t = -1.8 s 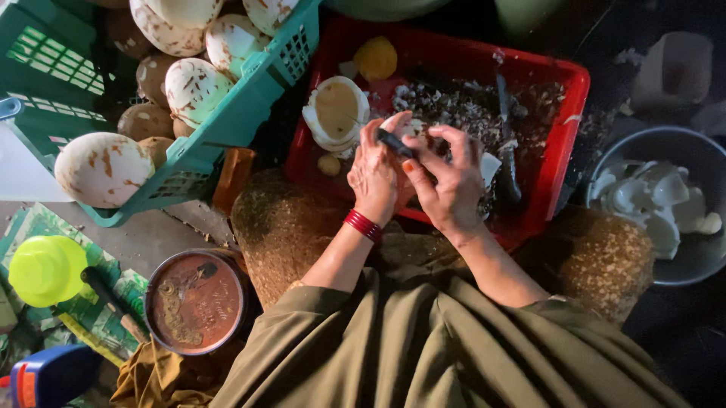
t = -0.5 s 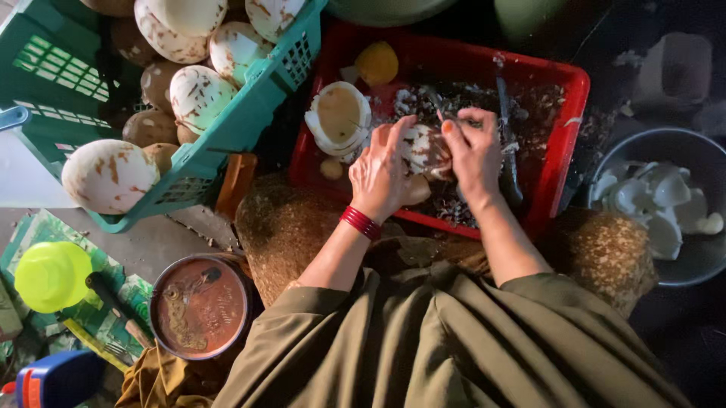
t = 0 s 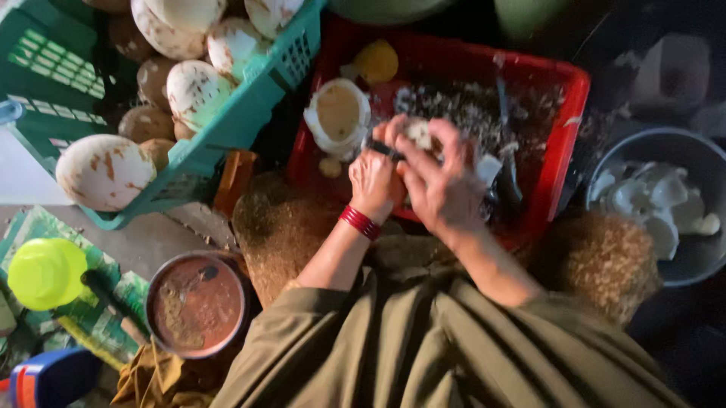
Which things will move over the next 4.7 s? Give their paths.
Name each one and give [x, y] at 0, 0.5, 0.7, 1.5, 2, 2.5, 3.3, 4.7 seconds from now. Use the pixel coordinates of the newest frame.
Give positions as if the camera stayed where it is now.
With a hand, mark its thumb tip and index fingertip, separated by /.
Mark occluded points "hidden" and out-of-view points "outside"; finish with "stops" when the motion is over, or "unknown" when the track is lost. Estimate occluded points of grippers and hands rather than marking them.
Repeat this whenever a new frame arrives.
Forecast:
metal peeler with dark handle: [383, 148] [406, 136] [414, 132] [444, 115] [443, 104] [436, 108] [454, 107] [494, 190]
partly peeled coconut with brown cap: [416, 142] [429, 141] [415, 147] [408, 142] [410, 151] [407, 152] [410, 154] [474, 117]
left hand: [404, 163]/[400, 114] [397, 160]/[407, 112] [399, 157]/[405, 114] [415, 176]/[378, 112] [420, 192]/[388, 117] [419, 192]/[392, 115] [419, 187]/[399, 119] [411, 115]/[397, 95]
right hand: [419, 148]/[433, 128] [433, 125]/[444, 119] [431, 126]/[435, 126] [458, 135]/[451, 142] [451, 136]/[437, 128] [435, 139]/[427, 127] [450, 130]/[440, 120] [537, 123]/[522, 115]

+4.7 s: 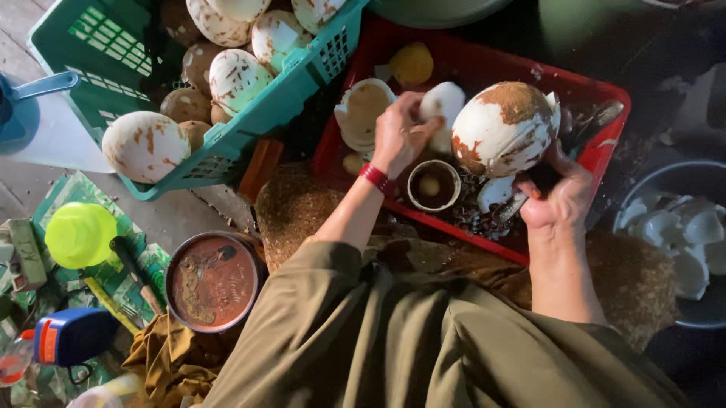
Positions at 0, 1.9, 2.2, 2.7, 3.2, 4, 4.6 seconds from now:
metal peeler with dark handle: [516, 204] [518, 216] [535, 213] [494, 225] [493, 145] [476, 151] [485, 134]
partly peeled coconut with brown cap: [504, 128] [503, 142] [534, 126] [479, 145] [443, 151] [440, 165] [444, 165]
broken white coconut piece: [441, 105] [436, 92] stops
brown coconut shell: hidden outside [417, 144] [433, 199] [433, 199] hidden hidden
left hand: [440, 120]/[428, 99] [310, 13]/outside [417, 179]/[443, 127] [417, 180]/[403, 128] [456, 192]/[414, 113] [446, 211]/[437, 124] [451, 200]/[438, 132]
right hand: [569, 140]/[554, 131] [562, 153]/[541, 149] [588, 146]/[565, 135] [538, 152]/[513, 137] [479, 155]/[482, 130] [471, 163]/[465, 140] [470, 154]/[476, 141]

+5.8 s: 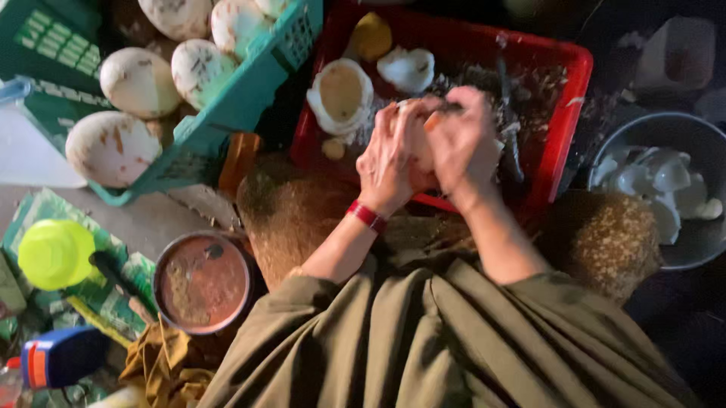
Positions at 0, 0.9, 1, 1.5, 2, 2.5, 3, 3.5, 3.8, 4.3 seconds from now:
metal peeler with dark handle: [449, 108] [397, 122] [414, 88] [464, 83] [455, 92] [454, 91] [402, 122] [459, 97] [493, 82] [471, 97]
left hand: [431, 167]/[420, 116] [429, 154]/[402, 96] [430, 158]/[405, 97] [435, 155]/[413, 102] [439, 165]/[417, 102] [447, 165]/[414, 91] [429, 141]/[420, 97] [436, 169]/[421, 105] [436, 155]/[410, 100] [411, 102]/[395, 96]
right hand: [438, 120]/[437, 110] [426, 130]/[424, 114] [426, 120]/[426, 109] [433, 108]/[437, 91] [440, 108]/[443, 102] [459, 113]/[454, 100] [431, 129]/[436, 125] [449, 108]/[449, 112] [485, 110]/[470, 100] [472, 119]/[471, 130]

